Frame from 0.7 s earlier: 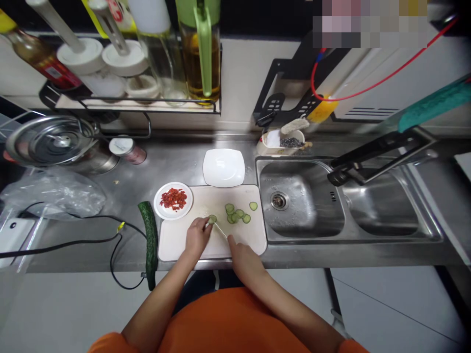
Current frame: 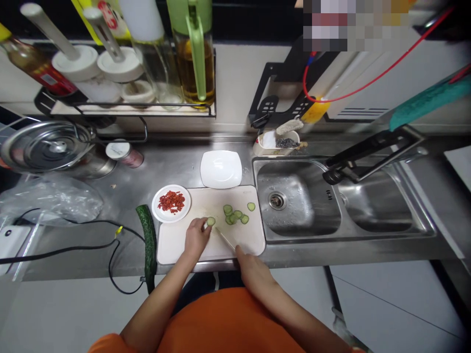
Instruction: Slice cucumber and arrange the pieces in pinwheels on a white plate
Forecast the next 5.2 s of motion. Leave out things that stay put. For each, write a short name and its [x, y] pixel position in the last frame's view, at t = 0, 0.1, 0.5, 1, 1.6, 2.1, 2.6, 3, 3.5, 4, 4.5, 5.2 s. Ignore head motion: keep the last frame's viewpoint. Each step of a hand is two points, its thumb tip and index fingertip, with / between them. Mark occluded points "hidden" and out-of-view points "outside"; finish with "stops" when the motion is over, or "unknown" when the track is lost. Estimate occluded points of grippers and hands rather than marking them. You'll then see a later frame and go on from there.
cucumber slice: [211, 222] [211, 221] [203, 217] [198, 216] [198, 216] [198, 216] [198, 216] [198, 216] [198, 216] [198, 216] hidden hidden
cucumber slice: hidden hidden hidden hidden [221, 216] [217, 222] [216, 221] [216, 221] [216, 221] [217, 222] [199, 217] [197, 217]
left hand: [209, 225]/[209, 219] [209, 225]/[209, 220] [199, 219]/[200, 217] [219, 212]/[221, 204] [219, 213]/[222, 210] [216, 223]/[216, 215] [214, 225]/[215, 218] [214, 226]/[215, 218] [214, 225]/[215, 218] [214, 225]/[214, 220] [194, 219]/[194, 220] [227, 213]/[227, 210]
right hand: [249, 263]/[238, 253] [254, 267]/[240, 256] [261, 271]/[245, 256] [262, 268]/[247, 254] [264, 267]/[248, 255] [261, 265]/[247, 252] [245, 254]/[236, 242] [245, 252]/[235, 241] [242, 252]/[233, 239] [258, 270]/[244, 251] stops

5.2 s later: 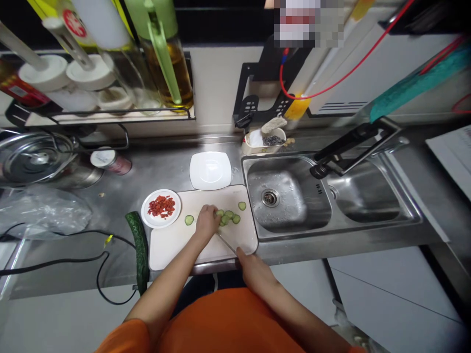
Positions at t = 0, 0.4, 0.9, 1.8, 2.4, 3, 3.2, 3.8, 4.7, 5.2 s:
kitchen knife: [230, 245] [229, 243] [229, 242] [221, 236] [220, 236] [228, 243] [228, 243] [235, 244] [239, 244] [232, 240]
cucumber slice: [219, 214] [213, 213] [208, 221] [209, 220] [208, 220] [207, 221] [192, 219] stops
cucumber slice: hidden hidden hidden hidden hidden hidden hidden [221, 220] [219, 220] [209, 224]
left hand: [218, 214]/[218, 211] [209, 214]/[211, 213] [204, 226]/[206, 217] [205, 225]/[206, 218] [205, 226]/[207, 219] [203, 222]/[202, 223] [189, 221]/[188, 222] [222, 222]/[223, 218] [221, 215]/[221, 214] [206, 226]/[207, 220]
right hand: [252, 267]/[238, 252] [252, 268]/[238, 254] [249, 263]/[238, 251] [235, 251]/[227, 241] [233, 252]/[225, 237] [248, 266]/[236, 252] [248, 266]/[236, 250] [257, 268]/[244, 254] [263, 269]/[248, 256] [254, 264]/[241, 251]

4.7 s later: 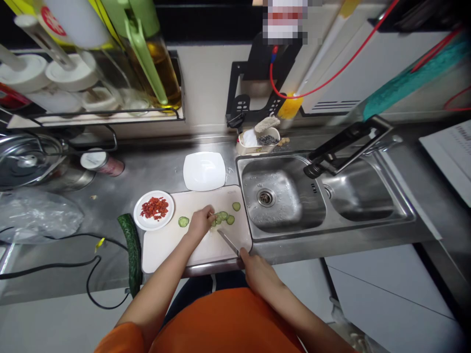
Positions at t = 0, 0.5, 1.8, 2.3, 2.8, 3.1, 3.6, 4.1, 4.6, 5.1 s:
kitchen knife: [232, 244] [225, 241] [216, 240] [222, 245] [222, 246] [223, 245] [224, 246] [223, 245] [218, 241] [216, 240]
cucumber slice: [213, 221] [202, 225] [201, 224] [202, 225] [184, 221] stops
cucumber slice: hidden hidden hidden hidden hidden hidden [217, 218] [203, 224] stops
left hand: [214, 215]/[215, 214] [199, 227]/[201, 221] [199, 228]/[200, 222] [200, 227]/[199, 226] [179, 224]/[180, 221] [199, 219]/[201, 214] [214, 218]/[216, 216] [199, 221]/[206, 218] [199, 227]/[203, 222] [200, 227]/[203, 222]
right hand: [255, 270]/[241, 256] [247, 264]/[234, 252] [229, 255]/[221, 243] [243, 266]/[230, 248] [245, 269]/[232, 250] [245, 268]/[232, 252] [245, 267]/[233, 254] [244, 266]/[232, 254] [231, 259]/[224, 246] [229, 255]/[222, 243]

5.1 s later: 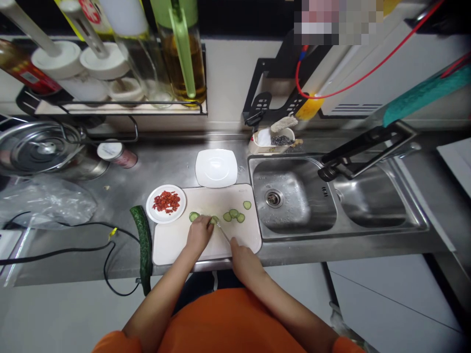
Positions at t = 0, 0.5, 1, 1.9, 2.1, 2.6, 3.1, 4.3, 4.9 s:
kitchen knife: [227, 237] [230, 240] [232, 241] [235, 243] [235, 243] [234, 237] [228, 234] [233, 241] [234, 242]
cucumber slice: [215, 220] [215, 220] [197, 215] [194, 217] [194, 217] [194, 217] [194, 217] hidden hidden
cucumber slice: [227, 217] [227, 217] [227, 217] [228, 217] [219, 218] [214, 219] [214, 218] [199, 215] [194, 217]
left hand: [210, 223]/[213, 219] [211, 222]/[212, 220] [192, 218]/[193, 218] [224, 217]/[225, 216] [215, 216]/[219, 216] [211, 223]/[212, 217] [212, 222]/[213, 217] [200, 216]/[198, 218] [226, 214]/[229, 206]
right hand: [240, 253]/[232, 241] [248, 262]/[237, 248] [251, 266]/[240, 249] [255, 269]/[243, 255] [256, 268]/[244, 255] [252, 260]/[242, 248] [239, 252]/[233, 241] [253, 265]/[242, 251] [253, 265]/[241, 250]

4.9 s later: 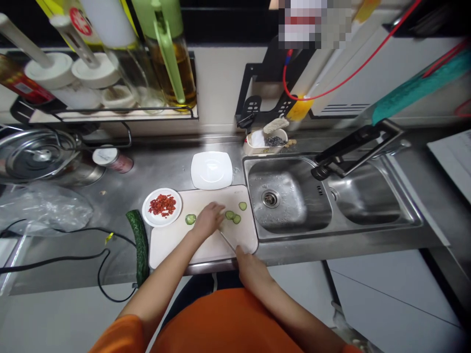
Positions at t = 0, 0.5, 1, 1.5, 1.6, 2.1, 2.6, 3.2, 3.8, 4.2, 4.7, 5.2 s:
cucumber slice: [243, 206] [243, 206] [243, 206] [243, 206] [243, 206] [243, 206] [245, 210] [208, 223] stops
left hand: [221, 216]/[224, 208] [231, 215]/[235, 213] [231, 214]/[235, 214] [236, 204]/[237, 206] [238, 197]/[240, 198] [243, 206]/[243, 204] [250, 213]/[247, 212] [205, 225]/[209, 219] [210, 223]/[217, 221] [210, 228]/[209, 222] stops
right hand: [248, 265]/[237, 251] [250, 265]/[239, 249] [251, 264]/[239, 249] [252, 264]/[240, 249] [252, 265]/[240, 248] [252, 264]/[240, 248] [251, 264]/[239, 250] [248, 261]/[237, 249] [248, 259]/[238, 246] [245, 257]/[236, 246] [238, 255]/[230, 244] [237, 255]/[229, 243]

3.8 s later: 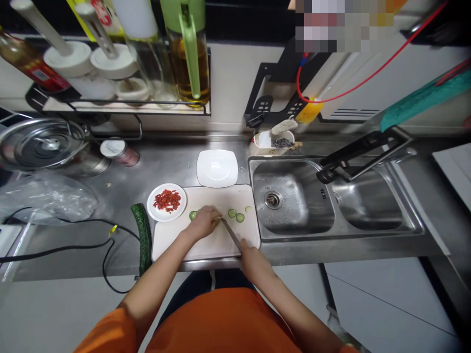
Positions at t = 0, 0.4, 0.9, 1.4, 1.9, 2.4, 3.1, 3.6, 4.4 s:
cucumber slice: [216, 219] [215, 221] [214, 220] [214, 220] [215, 221] [195, 214] [195, 216] hidden hidden
cucumber slice: [232, 213] [232, 213] [232, 213] [232, 213] [232, 213] [232, 213] [232, 215] [216, 216] [215, 214]
left hand: [214, 220]/[221, 218] [213, 226]/[212, 219] [212, 225]/[213, 218] [212, 225]/[213, 218] [212, 224]/[213, 221] [191, 216]/[191, 214] [232, 213]/[232, 212] [218, 211]/[224, 211] [212, 219]/[214, 214]
right hand: [251, 258]/[241, 244] [248, 256]/[239, 244] [242, 253]/[234, 242] [241, 253]/[233, 241] [250, 264]/[239, 246] [253, 264]/[240, 246] unknown

